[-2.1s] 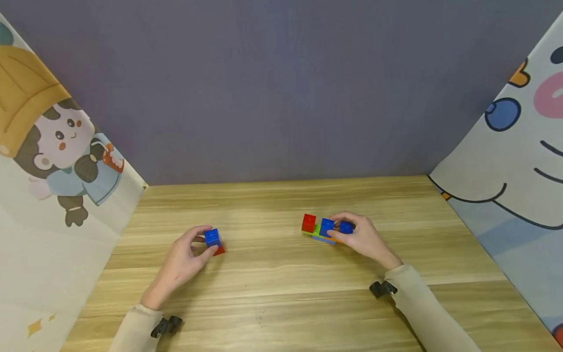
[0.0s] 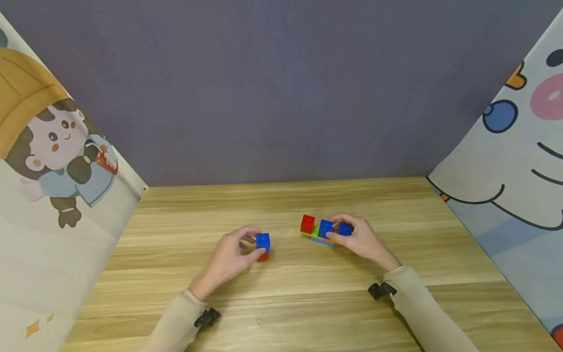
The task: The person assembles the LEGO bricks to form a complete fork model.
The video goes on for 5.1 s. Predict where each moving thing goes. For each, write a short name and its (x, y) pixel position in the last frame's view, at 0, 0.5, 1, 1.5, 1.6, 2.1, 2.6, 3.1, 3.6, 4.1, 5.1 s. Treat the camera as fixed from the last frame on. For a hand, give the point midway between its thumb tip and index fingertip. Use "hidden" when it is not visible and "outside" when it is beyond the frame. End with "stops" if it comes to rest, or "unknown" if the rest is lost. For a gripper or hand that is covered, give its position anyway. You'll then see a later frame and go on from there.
blue and red LEGO stack (fork handle): (263, 245) (277, 247) (278, 248) (279, 249) (279, 249) (279, 249) (280, 248) (278, 255) (278, 261) (283, 252) (285, 256)
multicolored three-pronged LEGO fork head: (325, 231) (325, 231) (325, 231) (325, 231) (325, 231) (325, 231) (322, 230) (314, 237) (305, 243) (302, 230) (287, 234)
left hand: (265, 245) (278, 247) (281, 247) (280, 247) (280, 247) (278, 248) (278, 248) (276, 254) (275, 259) (280, 249) (284, 251)
right hand: (330, 230) (330, 229) (328, 231) (328, 231) (328, 231) (327, 230) (326, 229) (321, 235) (315, 237) (306, 227) (290, 231)

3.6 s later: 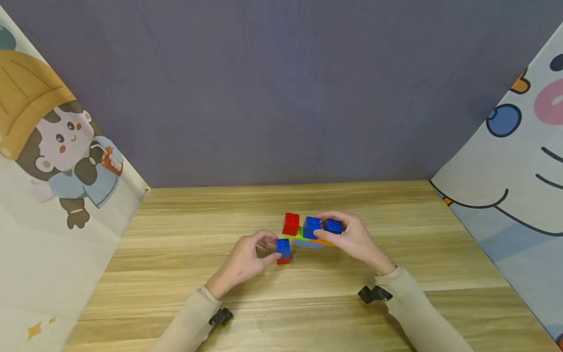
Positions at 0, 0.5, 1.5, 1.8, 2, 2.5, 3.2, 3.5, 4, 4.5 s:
multicolored three-pronged LEGO fork head: (311, 231) (306, 222) (291, 226) stops
left hand: (281, 250) (285, 241) (288, 242) (288, 242) (287, 239) stops
right hand: (318, 227) (309, 218) (294, 222) (292, 225) stops

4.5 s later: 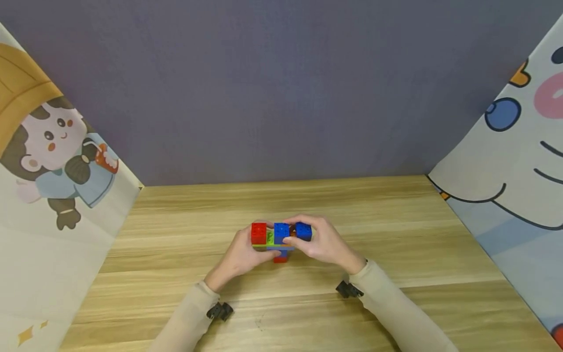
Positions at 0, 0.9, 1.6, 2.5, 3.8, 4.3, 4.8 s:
multicolored three-pronged LEGO fork head: (281, 236) (280, 236) (278, 236) (274, 231) (282, 222) (286, 221) (287, 220)
left hand: (279, 243) (283, 237) (279, 235) (274, 228) (280, 212) (286, 210) (286, 211)
right hand: (284, 235) (283, 234) (290, 248) (281, 254) (291, 257) stops

